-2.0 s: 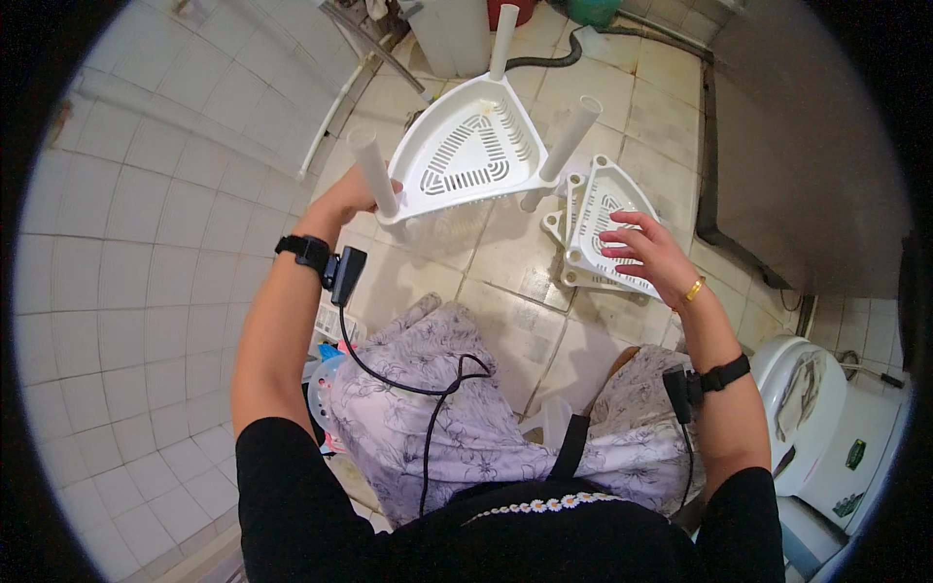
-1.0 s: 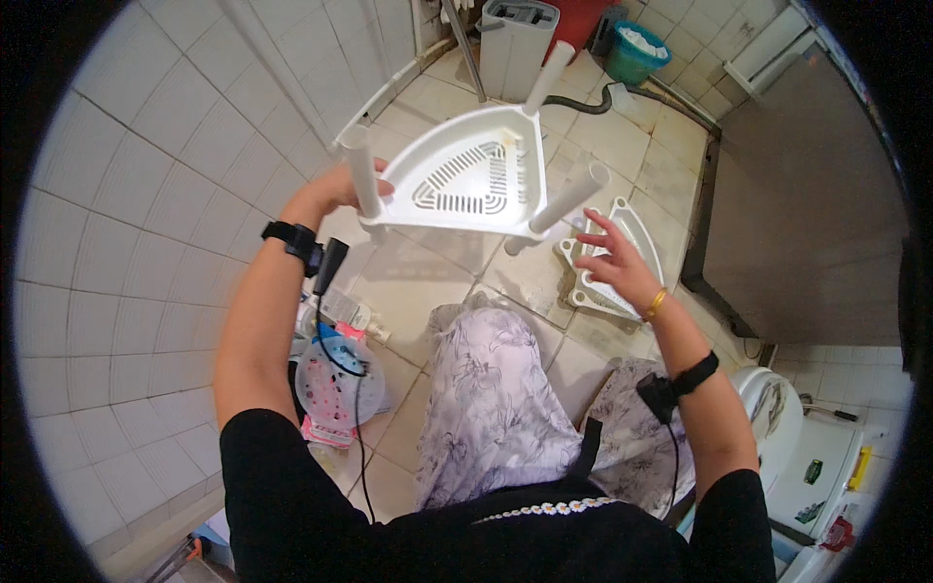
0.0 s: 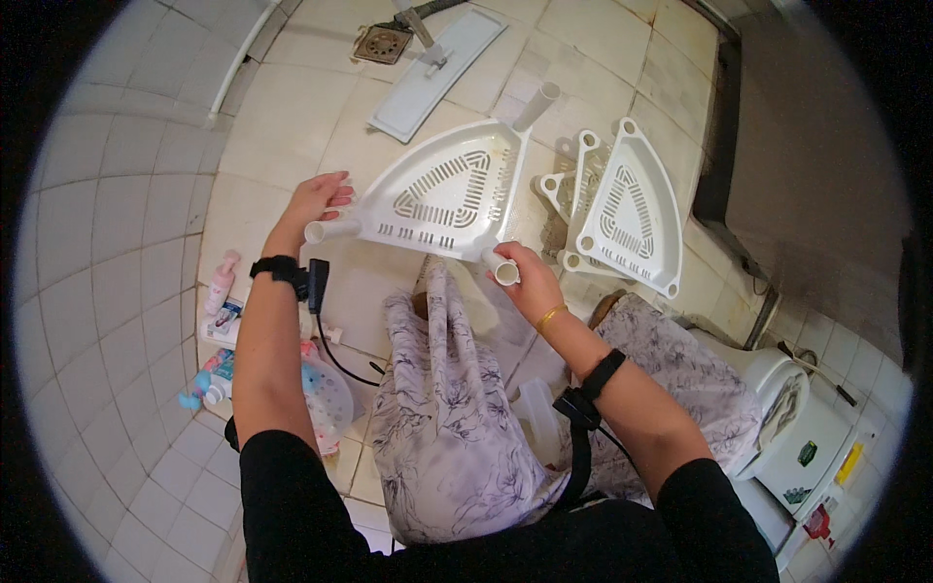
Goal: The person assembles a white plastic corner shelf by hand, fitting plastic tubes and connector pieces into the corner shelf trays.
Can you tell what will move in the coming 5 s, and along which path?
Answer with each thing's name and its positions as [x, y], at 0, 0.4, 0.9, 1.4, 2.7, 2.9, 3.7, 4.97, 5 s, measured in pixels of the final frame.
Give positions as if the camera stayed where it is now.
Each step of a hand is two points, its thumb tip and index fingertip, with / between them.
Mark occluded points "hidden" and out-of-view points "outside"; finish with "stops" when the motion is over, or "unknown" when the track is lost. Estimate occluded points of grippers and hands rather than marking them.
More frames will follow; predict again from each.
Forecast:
white perforated corner shelf tray: [631, 213] [632, 212] [636, 212] [637, 212] [437, 198] [436, 206] [444, 198] stops
left hand: [339, 188]/[345, 189] [304, 194]/[318, 189] [329, 212]/[334, 201] [338, 217]/[339, 203] [306, 257]/[268, 222] [324, 253]/[292, 211] [325, 246]/[306, 207] [340, 255]/[305, 198] [339, 255]/[305, 197]
right hand: [487, 287]/[496, 267] [570, 263]/[585, 237] [578, 265]/[600, 247] [585, 274]/[605, 253] [511, 343]/[464, 300] [525, 345]/[479, 305] [527, 330]/[479, 291] [524, 330]/[466, 290] [524, 330]/[466, 291]

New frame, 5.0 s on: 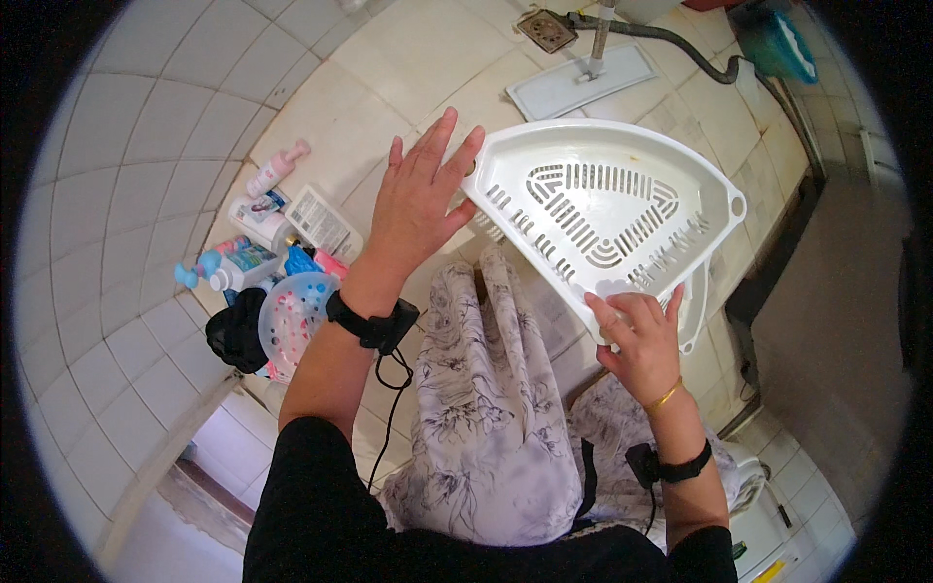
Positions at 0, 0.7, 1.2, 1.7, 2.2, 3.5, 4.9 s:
white corner shelf tray with tube legs: hidden hidden hidden [520, 222] [527, 222] [538, 211] [535, 225]
white perforated corner shelf tray: [604, 213] [588, 198] [584, 184] [559, 150] [531, 136] [533, 118] [540, 139]
left hand: [466, 214]/[476, 142] [442, 185]/[463, 133] [440, 176]/[455, 121] [415, 178]/[422, 120] [415, 174]/[429, 130] [404, 167]/[407, 139] [408, 199]/[409, 152]
right hand: [606, 361]/[585, 309] [582, 329]/[632, 287] [575, 304]/[581, 284] [585, 263]/[595, 236] [579, 251]/[582, 229] [580, 256]/[583, 235] [583, 256]/[619, 214]

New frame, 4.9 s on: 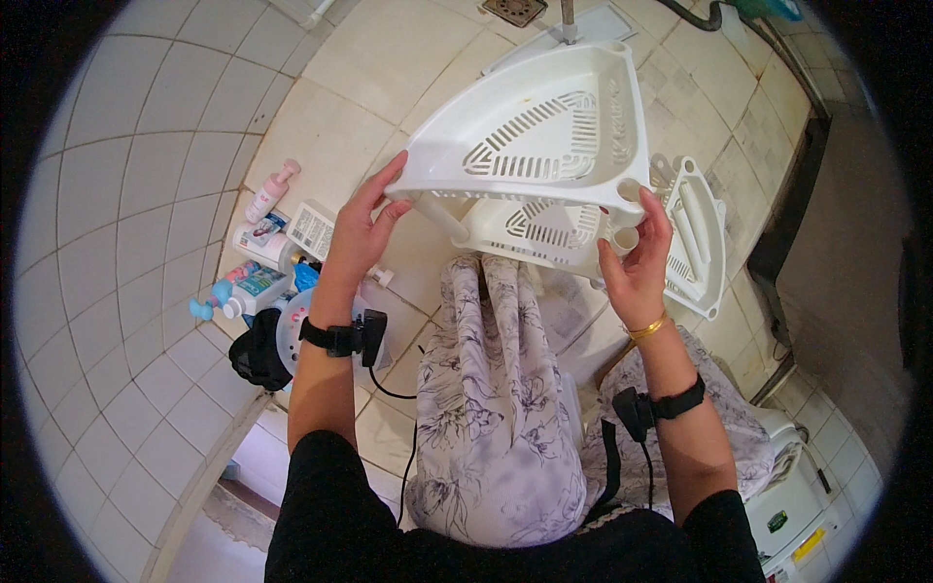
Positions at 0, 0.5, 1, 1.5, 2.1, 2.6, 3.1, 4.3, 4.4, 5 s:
white corner shelf tray with tube legs: [542, 229] [545, 233] [541, 236] [559, 235] [542, 244] [540, 245] [545, 243] [619, 232] [621, 231] [665, 234]
white perforated corner shelf tray: [534, 131] [535, 131] [541, 133] [549, 135] [547, 133] [545, 142] [541, 137] [543, 146] [540, 143] [565, 190]
left hand: [403, 219]/[394, 169] [422, 218]/[425, 200] [423, 218]/[425, 208] [418, 215]/[423, 206] [433, 211]/[430, 173] [400, 180]/[405, 144] [403, 175]/[409, 149] [411, 187]/[413, 146] [409, 186]/[411, 145] [442, 201]/[445, 156]
right hand: [600, 254]/[634, 204] [590, 253]/[640, 191] [583, 241]/[597, 211] [605, 220]/[599, 191] [605, 225]/[627, 197] [622, 215]/[626, 196] [616, 208]/[617, 190] [664, 215]/[632, 205] [678, 194]/[644, 193] [701, 125]/[674, 113]

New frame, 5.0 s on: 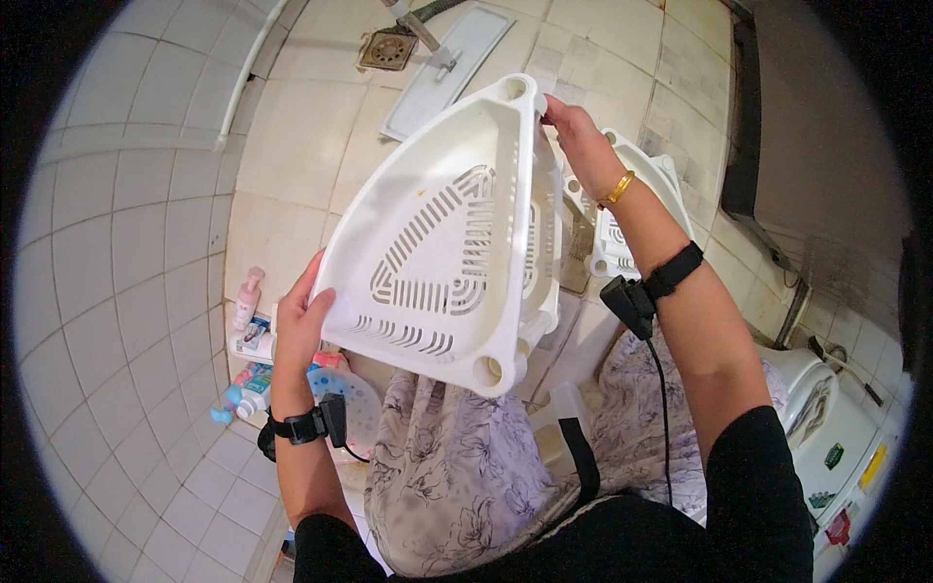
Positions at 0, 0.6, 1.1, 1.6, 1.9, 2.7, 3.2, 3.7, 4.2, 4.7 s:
white corner shelf tray with tube legs: [541, 255] [538, 254] [564, 276] [801, 573] hidden hidden hidden hidden hidden hidden
white perforated corner shelf tray: [434, 248] [432, 253] [447, 267] [720, 492] hidden hidden hidden hidden hidden hidden
left hand: [325, 308]/[320, 266] [326, 309]/[319, 269] [336, 313]/[330, 264] outside unknown
right hand: [543, 117]/[521, 114] [517, 143]/[509, 131] [555, 145]/[553, 123] unknown

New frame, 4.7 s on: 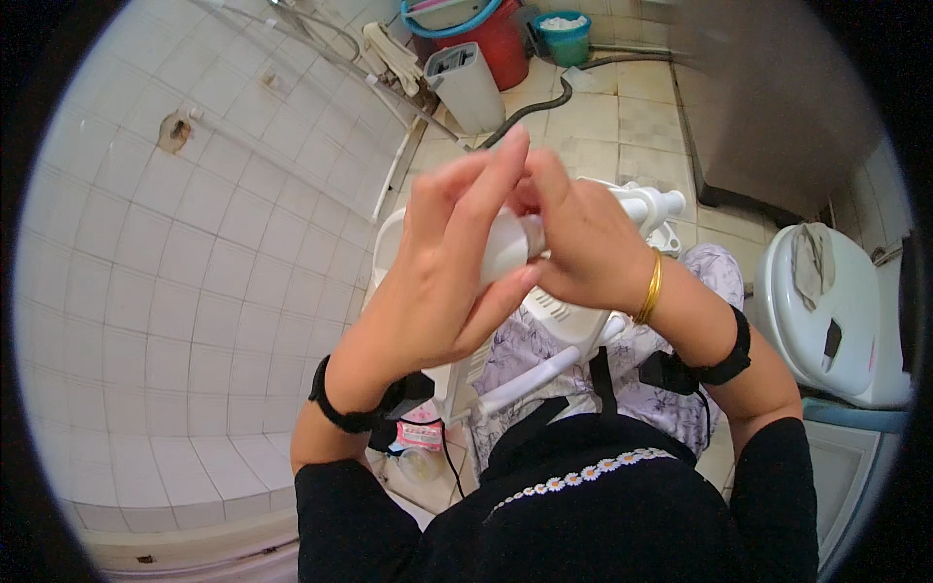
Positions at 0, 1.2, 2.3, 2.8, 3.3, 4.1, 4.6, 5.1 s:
white corner shelf tray with tube legs: [566, 312] [558, 275] [518, 232] [522, 235] [522, 222] [517, 225] [478, 229] [427, 224]
white perforated corner shelf tray: [445, 343] [453, 201] [388, 186] [395, 190] [398, 186] [460, 108] [462, 97] [465, 108]
left hand: [530, 297]/[506, 151] [464, 377]/[465, 341] [382, 322]/[392, 248] [394, 327]/[403, 251] [409, 320]/[417, 247] [383, 274]/[294, 216] [371, 207]/[379, 200] [410, 189]/[382, 176]
right hand: [507, 258]/[495, 186] [551, 118]/[554, 68] [436, 342]/[435, 302] [445, 353]/[442, 309] [447, 344]/[455, 302] [566, 172]/[569, 173] [620, 157]/[597, 152] [531, 203]/[551, 111]

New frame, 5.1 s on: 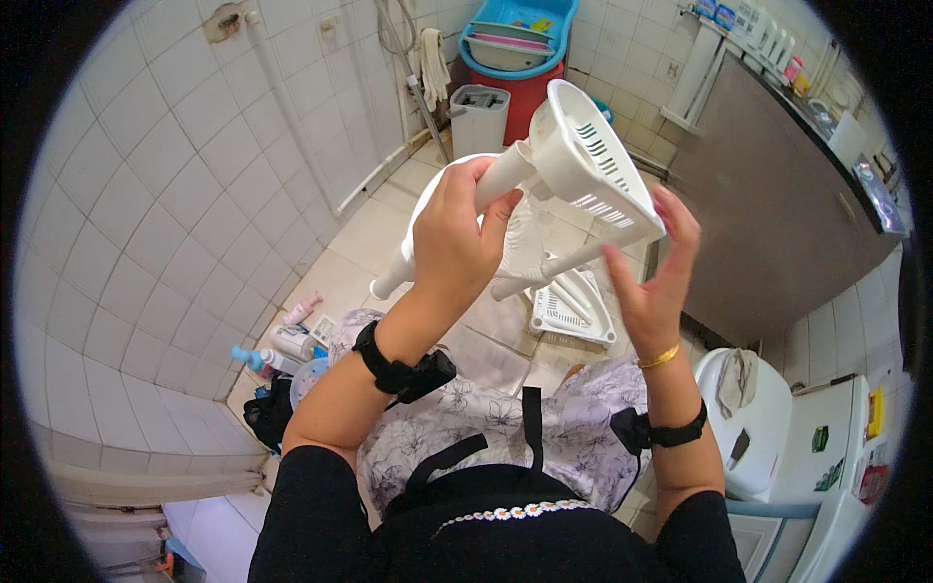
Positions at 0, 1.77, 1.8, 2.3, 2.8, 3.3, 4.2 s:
white corner shelf tray with tube legs: [510, 240] [410, 227] [407, 223] [491, 260] [433, 204] [423, 201] hidden
white perforated corner shelf tray: [595, 168] [550, 171] [549, 167] [569, 215] [472, 169] [442, 179] [444, 207]
left hand: [511, 204]/[489, 179] [527, 245]/[511, 169] [525, 243]/[511, 168] [484, 226]/[485, 203] [409, 167]/[412, 156] [400, 187]/[401, 179] [389, 203]/[393, 213]
right hand: [597, 261]/[652, 203] [541, 247]/[562, 188] [542, 247]/[561, 188] [506, 237]/[494, 199] [520, 190]/[524, 170] [468, 208]/[473, 213] [461, 219]/[462, 234]

